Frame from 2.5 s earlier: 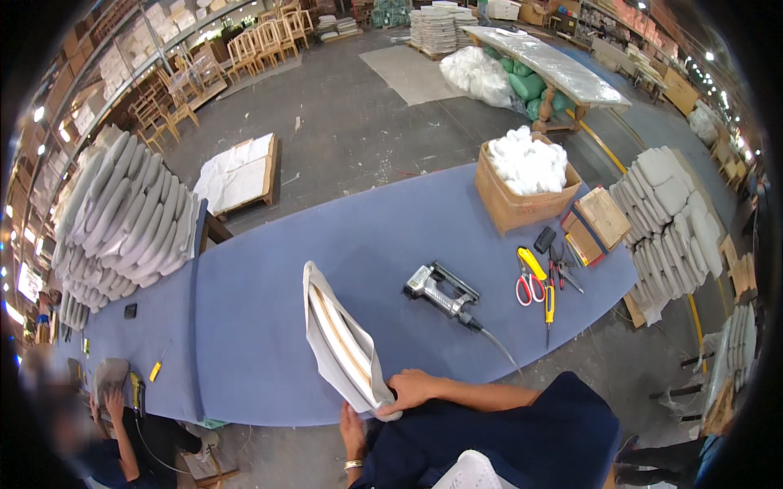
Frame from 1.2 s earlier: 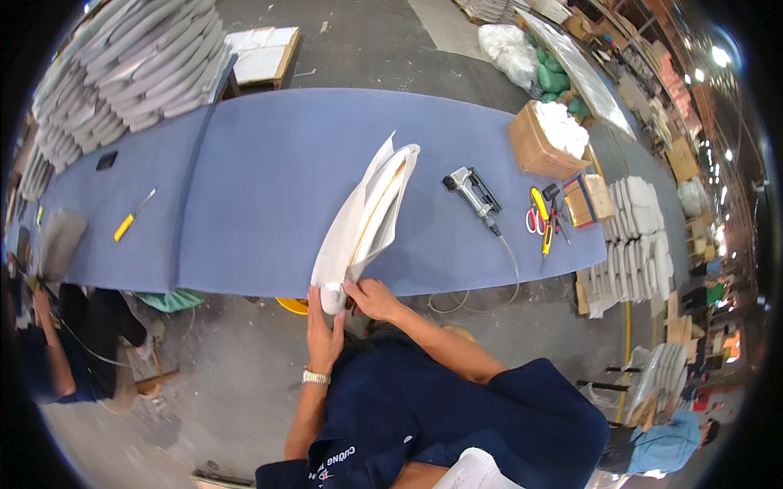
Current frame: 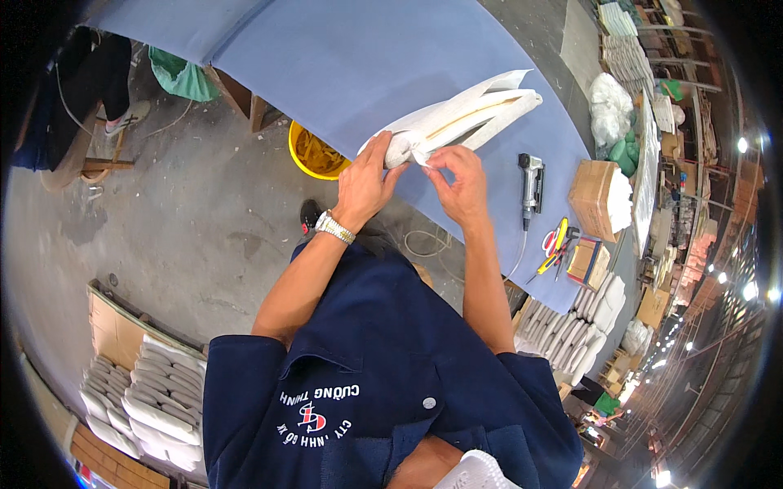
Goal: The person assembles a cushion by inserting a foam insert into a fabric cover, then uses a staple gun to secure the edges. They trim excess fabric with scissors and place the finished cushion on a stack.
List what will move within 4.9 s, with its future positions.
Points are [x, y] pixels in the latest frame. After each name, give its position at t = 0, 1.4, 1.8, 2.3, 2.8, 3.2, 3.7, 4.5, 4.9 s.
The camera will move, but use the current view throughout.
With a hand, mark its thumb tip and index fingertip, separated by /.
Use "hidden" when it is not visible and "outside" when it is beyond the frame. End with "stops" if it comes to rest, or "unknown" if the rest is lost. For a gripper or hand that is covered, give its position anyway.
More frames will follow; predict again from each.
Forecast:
light grey fabric-covered cushion: [453, 120] [550, 145] [532, 134] [555, 110] [557, 108] [543, 115] [546, 119] [477, 181] [481, 180]
red and white scissors: [553, 241] [553, 241] [553, 241] [536, 242] [539, 219] [567, 172] [579, 153] [518, 186] [531, 188]
left hand: [402, 167]/[386, 132] [591, 99]/[599, 92] [586, 69]/[577, 62] [555, 66]/[576, 34] [547, 89]/[575, 35] [541, 129]/[590, 65] [534, 128]/[562, 97] [513, 146]/[506, 139] [528, 142]/[523, 134]
right hand: [426, 168]/[431, 163] [492, 176]/[502, 159] [488, 207]/[490, 193] [526, 248]/[538, 245] [529, 212]/[536, 206] [520, 169]/[542, 134] [549, 130]/[548, 121] [498, 171]/[492, 163] [513, 170]/[504, 165]

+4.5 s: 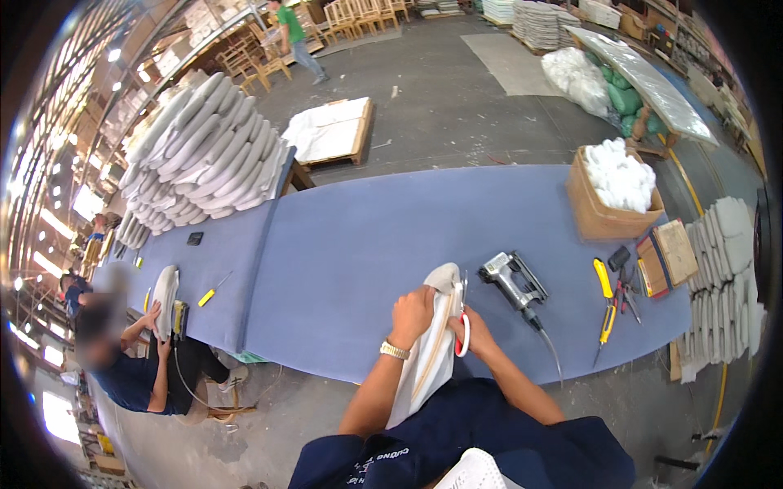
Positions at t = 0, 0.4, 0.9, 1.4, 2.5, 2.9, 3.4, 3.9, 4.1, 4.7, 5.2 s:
light grey fabric-covered cushion: [429, 342] [420, 346] [423, 350] [420, 351] [412, 351] [410, 351] [408, 352] stops
left hand: [432, 291]/[430, 288] [443, 275]/[439, 269] [436, 274]/[432, 273] [436, 274]/[431, 274] [438, 280]/[435, 276] [433, 276]/[430, 275] [431, 281]/[430, 280] [424, 278]/[423, 277] [421, 275]/[419, 275] [419, 278]/[415, 280] [423, 281]/[420, 281]
right hand: [446, 318]/[449, 309] [445, 313]/[449, 308] [454, 324]/[455, 344] [454, 314]/[452, 337] [463, 305]/[446, 328] [452, 306]/[439, 332] [443, 304]/[434, 326] [438, 307]/[433, 327] [447, 303]/[430, 327] [441, 298]/[425, 320] [435, 300]/[424, 320]

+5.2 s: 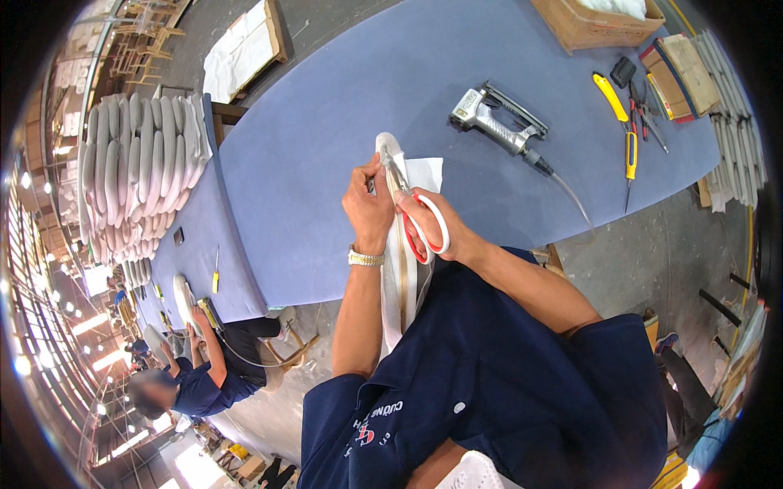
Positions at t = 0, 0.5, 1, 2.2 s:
light grey fabric-covered cushion: [403, 244] [403, 246] [407, 241] [446, 226]
red and white scissors: [414, 209] [419, 210] [423, 204] [527, 150]
left hand: [380, 168]/[377, 169] [372, 163]/[369, 165] [385, 164]/[381, 165] [388, 309]/[390, 309]
right hand: [399, 189]/[399, 216] [413, 183]/[404, 216] [409, 187]/[411, 212] [508, 142]/[510, 138]

